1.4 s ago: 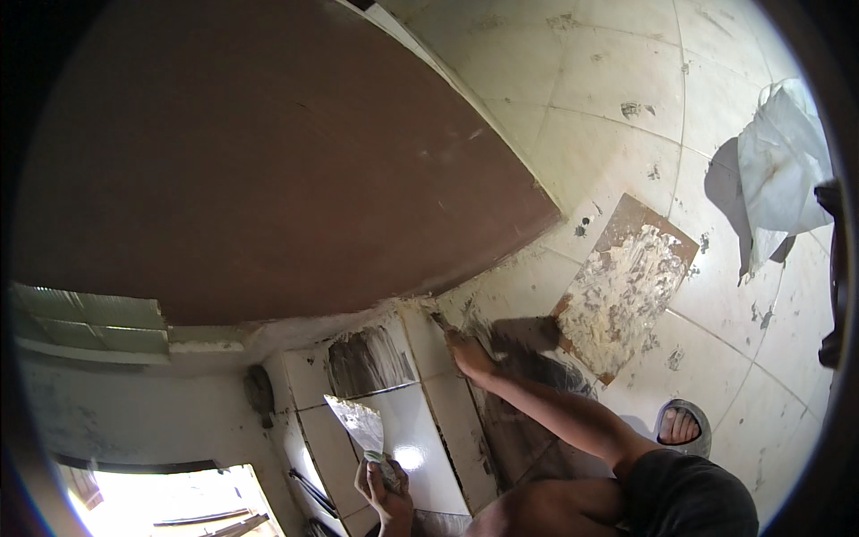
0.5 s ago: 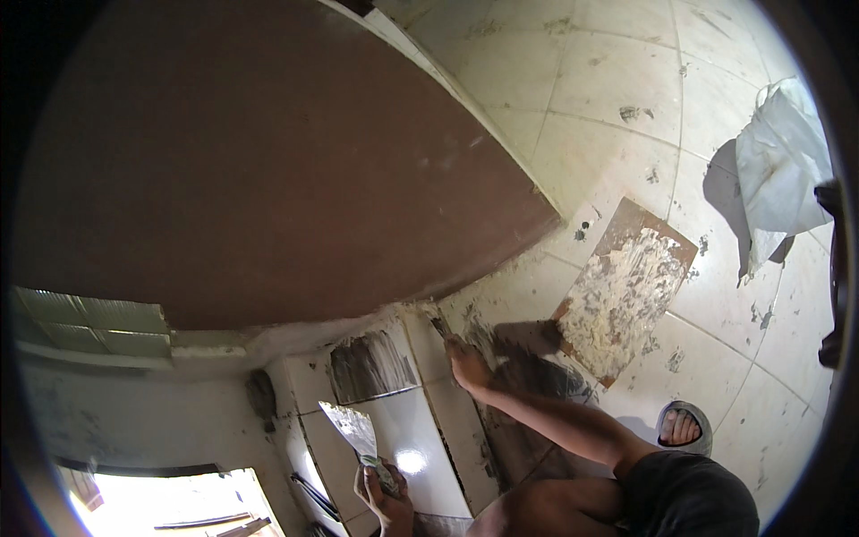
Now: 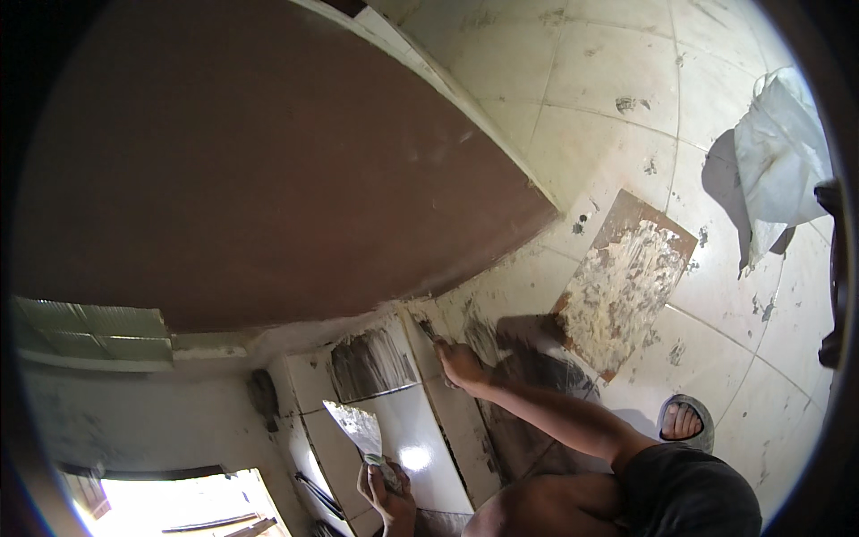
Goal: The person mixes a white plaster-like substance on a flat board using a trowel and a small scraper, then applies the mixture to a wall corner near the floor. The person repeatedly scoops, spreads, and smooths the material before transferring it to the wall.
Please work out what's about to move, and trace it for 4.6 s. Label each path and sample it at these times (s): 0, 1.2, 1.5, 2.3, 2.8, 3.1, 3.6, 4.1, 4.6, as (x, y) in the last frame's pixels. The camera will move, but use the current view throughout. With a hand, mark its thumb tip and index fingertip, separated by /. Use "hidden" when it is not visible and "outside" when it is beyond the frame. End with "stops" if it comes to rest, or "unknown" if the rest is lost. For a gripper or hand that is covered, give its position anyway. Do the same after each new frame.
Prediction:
wide putty knife with green handle: (366, 439) (355, 440) (360, 440) (351, 441) (353, 438) (353, 442) stops
narrow scraper with yellow handle: (434, 337) (450, 328) (435, 333) (458, 339) (447, 329) (438, 327) stops
left hand: (367, 467)/(384, 463) (360, 468)/(377, 462) (361, 467)/(378, 462) (351, 468)/(366, 463) (354, 467)/(372, 461) (368, 467)/(368, 454) (356, 470)/(372, 465) stops
right hand: (438, 339)/(443, 365) (446, 339)/(456, 334) (436, 338)/(443, 347) (469, 343)/(469, 359) (454, 341)/(454, 333) (444, 339)/(442, 326) (445, 342)/(441, 330) stops

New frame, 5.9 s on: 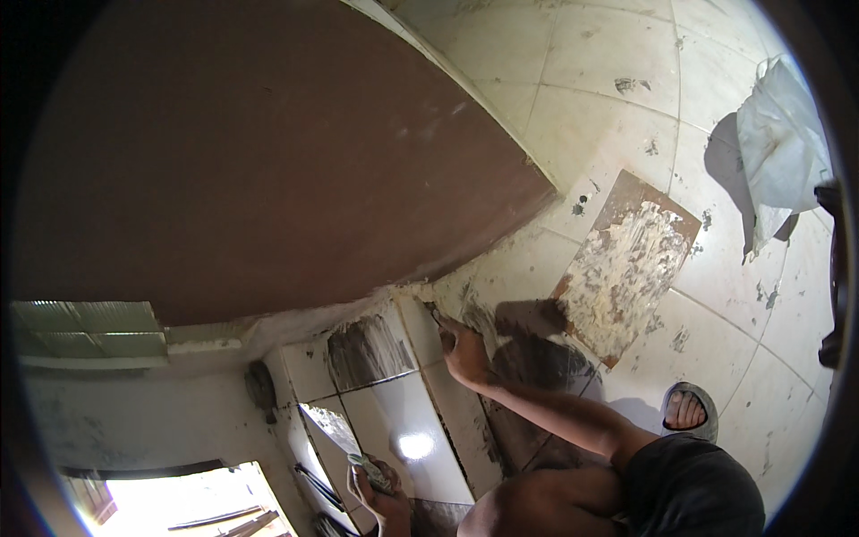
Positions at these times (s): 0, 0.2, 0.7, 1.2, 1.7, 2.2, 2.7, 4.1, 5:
wide putty knife with green handle: (345, 439) (345, 439) (340, 440) (345, 440) (346, 439) (347, 440) (344, 439) (403, 307) (324, 441)
narrow scraper with yellow handle: (439, 320) (435, 312) (439, 320) (430, 318) (428, 313) (428, 312) (441, 313) (479, 334) (412, 313)
left hand: (352, 469)/(368, 462) (352, 467)/(366, 461) (349, 468)/(364, 462) (350, 468)/(366, 461) (349, 466)/(365, 458) (350, 467)/(366, 460) (350, 467)/(366, 460) (386, 310)/(378, 303) (296, 467)/(296, 449)
right hand: (446, 332)/(442, 318) (443, 327)/(437, 317) (446, 330)/(439, 316) (438, 332)/(431, 318) (438, 327)/(429, 309) (439, 328)/(432, 312) (444, 330)/(439, 316) (482, 347)/(474, 319) (395, 326)/(408, 310)

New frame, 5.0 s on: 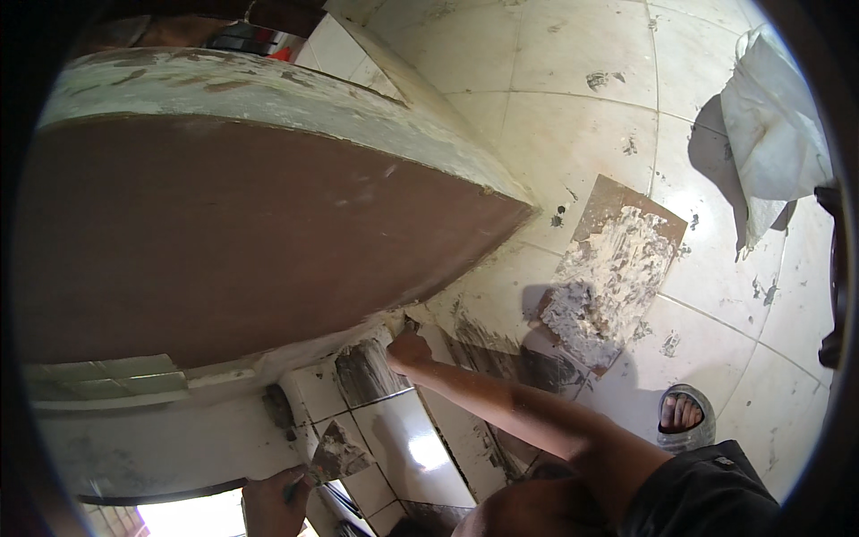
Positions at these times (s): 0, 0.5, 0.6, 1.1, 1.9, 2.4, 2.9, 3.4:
wide putty knife with green handle: (329, 459) (333, 460) (338, 461) (342, 469) (342, 466) (326, 462) (311, 461) (305, 438)
narrow scraper with yellow handle: (408, 332) (410, 332) (391, 343) (385, 347) (441, 333) (427, 332) (454, 349) (446, 320)
left hand: (305, 483)/(305, 467) (313, 482)/(309, 468) (317, 483)/(312, 470) (320, 490)/(317, 477) (325, 494)/(322, 479) (310, 494)/(312, 479) (301, 494)/(304, 478) (291, 476)/(295, 457)
right hand: (393, 346)/(405, 328) (397, 340)/(410, 329) (384, 364)/(398, 334) (386, 362)/(392, 334) (449, 352)/(443, 335) (439, 352)/(434, 334) (446, 357)/(440, 357) (449, 325)/(454, 327)

